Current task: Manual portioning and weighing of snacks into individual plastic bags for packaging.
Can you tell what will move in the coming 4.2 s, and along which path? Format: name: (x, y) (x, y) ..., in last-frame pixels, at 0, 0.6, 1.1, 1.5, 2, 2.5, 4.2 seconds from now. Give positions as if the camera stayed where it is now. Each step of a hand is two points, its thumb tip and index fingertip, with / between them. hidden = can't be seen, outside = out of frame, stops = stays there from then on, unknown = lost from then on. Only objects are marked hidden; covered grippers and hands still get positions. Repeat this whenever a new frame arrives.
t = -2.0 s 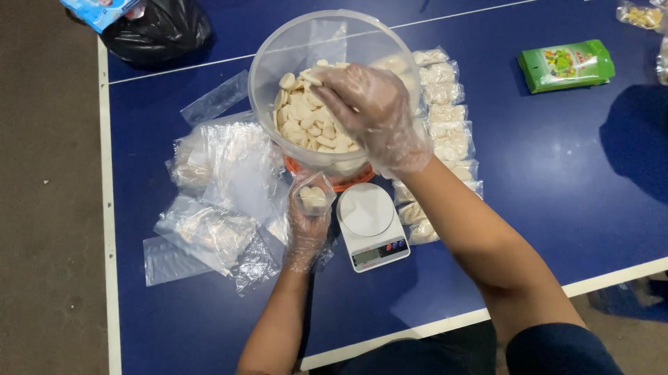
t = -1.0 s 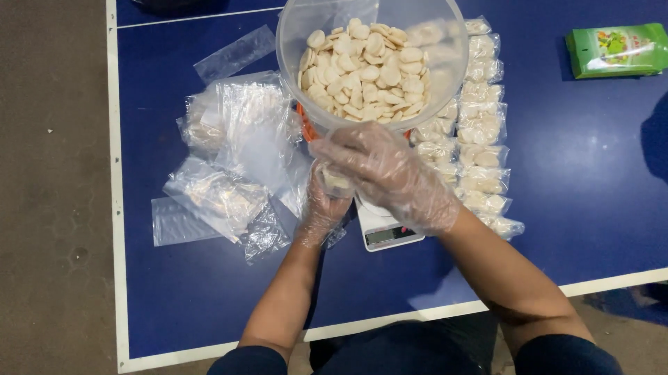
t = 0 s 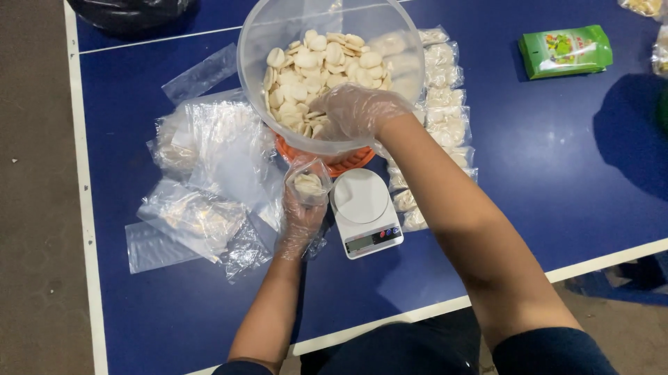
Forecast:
pale round cracker: hidden hidden hidden hidden (314, 52) (327, 174) hidden
left hand: (326, 185)/(302, 157) (324, 184)/(304, 157) (325, 183)/(306, 155) (325, 185)/(308, 160) (327, 188)/(308, 162) (328, 189)/(305, 162) (331, 190)/(316, 161)
right hand: (317, 140)/(313, 111) (308, 104)/(330, 102) (309, 104)/(334, 108) (321, 121)/(321, 111) (318, 99)/(302, 61) (319, 180)/(321, 171) (314, 169)/(298, 162)

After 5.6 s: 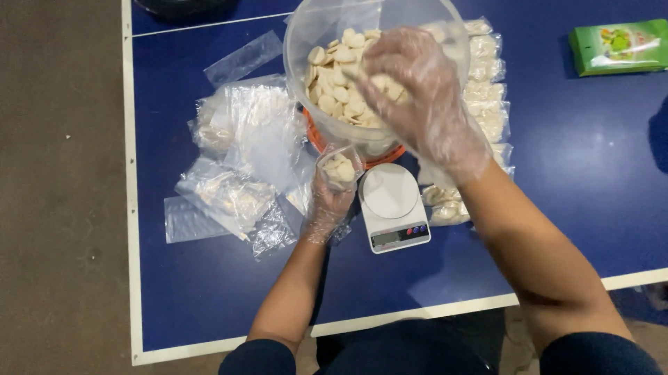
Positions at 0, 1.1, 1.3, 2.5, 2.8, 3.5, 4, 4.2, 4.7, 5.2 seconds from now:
clear plastic bag of crackers: (339, 169) (339, 166) (339, 167) (340, 168) (343, 169) (338, 182) (344, 175) stops
pale round cracker: hidden hidden hidden outside (386, 128) hidden hidden hidden hidden hidden
left hand: (351, 177)/(329, 149) (351, 177)/(332, 145) (351, 180)/(334, 148) (351, 178)/(332, 151) (358, 177)/(337, 148) (356, 178)/(341, 151) (359, 178)/(349, 152) stops
right hand: (355, 79)/(365, 72) (362, 122)/(355, 102) (356, 112)/(356, 105) (407, 60)/outside (382, 131)/(369, 121) (343, 175)/(302, 160) (377, 91)/(363, 70) (376, 126)/(346, 69) (352, 125)/(345, 102) (354, 108)/(365, 100)

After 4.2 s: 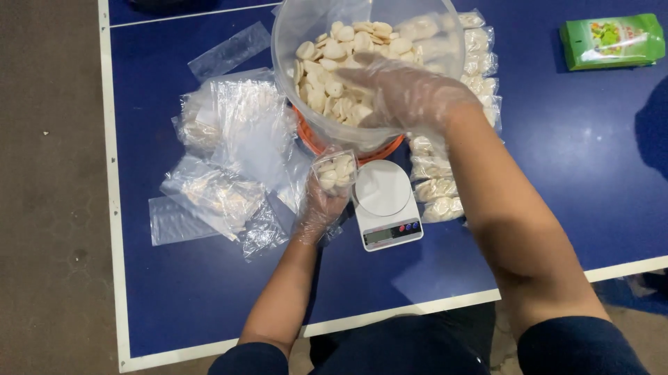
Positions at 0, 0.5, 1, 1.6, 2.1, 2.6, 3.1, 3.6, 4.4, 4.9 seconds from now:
clear plastic bag of crackers: (335, 172) (334, 172) (333, 169) (334, 169) (333, 169) (334, 169) (333, 169) (334, 168) (343, 176) (369, 205)
left hand: (347, 179)/(339, 151) (346, 175)/(338, 153) (349, 175)/(339, 154) (343, 176)/(333, 150) (346, 181)/(329, 150) (352, 176)/(330, 149) (346, 180)/(327, 149) (344, 182)/(326, 148) (354, 185)/(341, 156) (369, 220)/(368, 179)
right hand: (368, 124)/(337, 65) (344, 122)/(337, 98) (345, 104)/(357, 97) (352, 63)/(344, 62) (352, 126)/(354, 120) (360, 89)/(361, 82) (359, 118)/(344, 109) (347, 77)/(345, 59) (358, 183)/(358, 173) (388, 229)/(390, 217)

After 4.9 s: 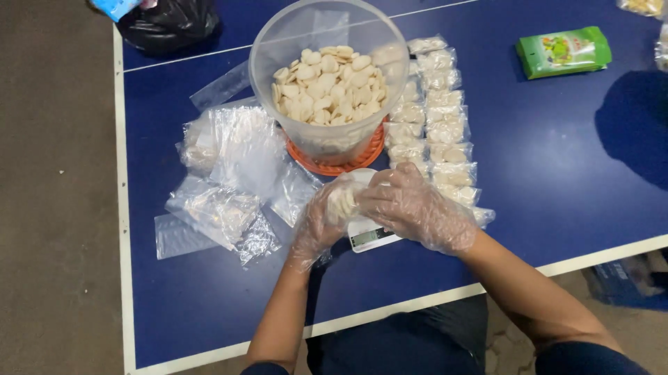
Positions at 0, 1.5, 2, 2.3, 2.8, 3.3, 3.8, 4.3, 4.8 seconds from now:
clear plastic bag of crackers: (344, 200) (418, 208) (413, 213) (418, 232) (415, 227) (383, 206) (391, 230) (388, 260) (371, 202)
left hand: (348, 215)/(345, 179) (411, 218)/(399, 185) (409, 230)/(407, 205) (416, 265)/(409, 200) (421, 251)/(416, 233) (406, 229)/(390, 188) (388, 220)/(391, 208) (391, 249)/(387, 237) (373, 210)/(357, 185)
right hand: (359, 217)/(361, 207) (417, 251)/(449, 163) (421, 239)/(427, 170) (418, 233)/(400, 205) (433, 227)/(444, 203) (383, 212)/(393, 187) (398, 216)/(392, 209) (395, 270)/(392, 247) (435, 224)/(430, 211)

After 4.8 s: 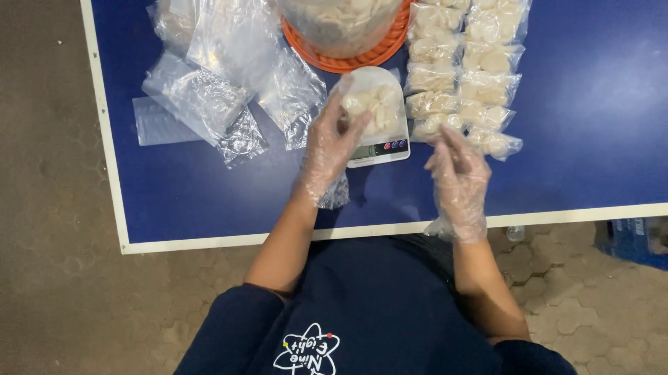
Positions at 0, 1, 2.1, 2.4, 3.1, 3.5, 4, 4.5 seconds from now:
clear plastic bag of crackers: (371, 108) (370, 99) (370, 99) (370, 99) (376, 102) (368, 100) (357, 71) (349, 87)
left hand: (371, 118)/(356, 84) (289, 110)/(279, 95) (282, 119)/(277, 108) (360, 112)/(354, 93) (374, 130)/(374, 79) (380, 129)/(359, 78) (368, 85)/(370, 40) (354, 116)/(371, 64)
right hand: (443, 146)/(441, 128) (478, 136)/(491, 112) (537, 126)/(564, 102) (546, 123)/(573, 100) (504, 125)/(525, 114) (515, 124)/(543, 109) (541, 131)/(567, 116) (379, 91)/(389, 50)

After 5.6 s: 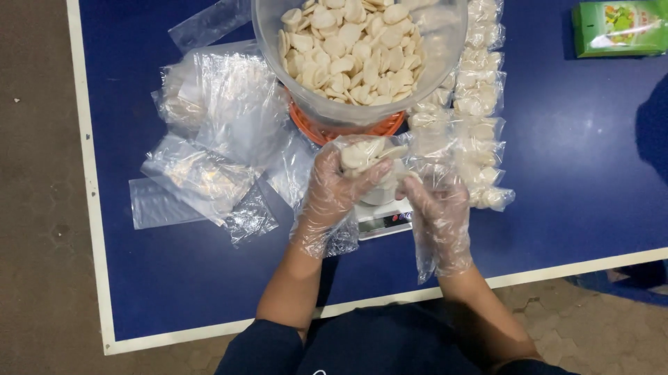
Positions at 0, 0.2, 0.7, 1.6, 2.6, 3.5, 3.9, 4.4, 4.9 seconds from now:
clear plastic bag of crackers: (374, 158) (375, 160) (377, 170) (376, 176) (356, 172) (251, 155) (248, 145) (388, 167) (431, 233)
pale round cracker: hidden (405, 187) (421, 187) (419, 185) hidden hidden (413, 50) hidden hidden
left hand: (403, 166)/(381, 141) (400, 168)/(385, 141) (398, 182)/(390, 146) (403, 184)/(393, 163) (380, 168)/(365, 149) (259, 134)/(246, 132) (227, 129)/(231, 119) (356, 157)/(360, 130) (438, 231)/(429, 221)
right hand: (399, 179)/(400, 177) (380, 188)/(391, 168) (382, 199)/(394, 147) (379, 181)/(391, 169) (395, 191)/(411, 183) (394, 172)/(414, 168) (380, 86)/outside (398, 212)/(417, 153) (424, 211)/(426, 201)

